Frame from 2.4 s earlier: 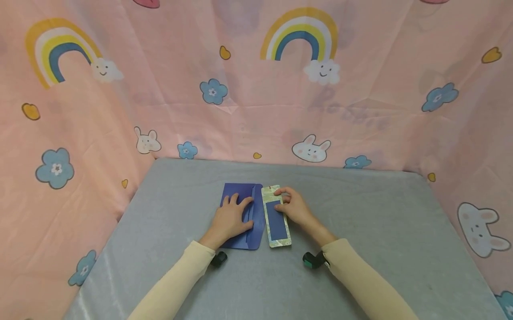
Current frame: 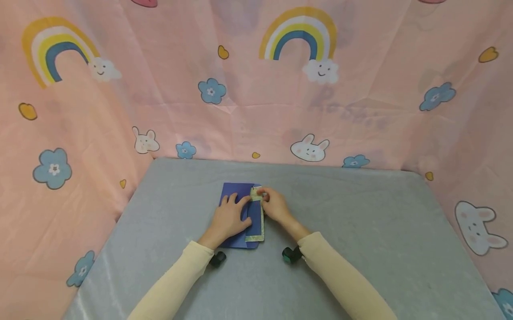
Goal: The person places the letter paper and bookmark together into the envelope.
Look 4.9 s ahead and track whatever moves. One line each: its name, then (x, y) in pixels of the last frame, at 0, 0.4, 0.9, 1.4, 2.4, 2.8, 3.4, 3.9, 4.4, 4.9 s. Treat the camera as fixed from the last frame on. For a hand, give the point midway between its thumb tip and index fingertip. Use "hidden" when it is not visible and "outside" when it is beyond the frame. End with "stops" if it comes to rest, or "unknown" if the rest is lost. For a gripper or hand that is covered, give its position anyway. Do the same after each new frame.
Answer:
right hand: (267, 197) (266, 197) (264, 199) (263, 200) (261, 202) stops

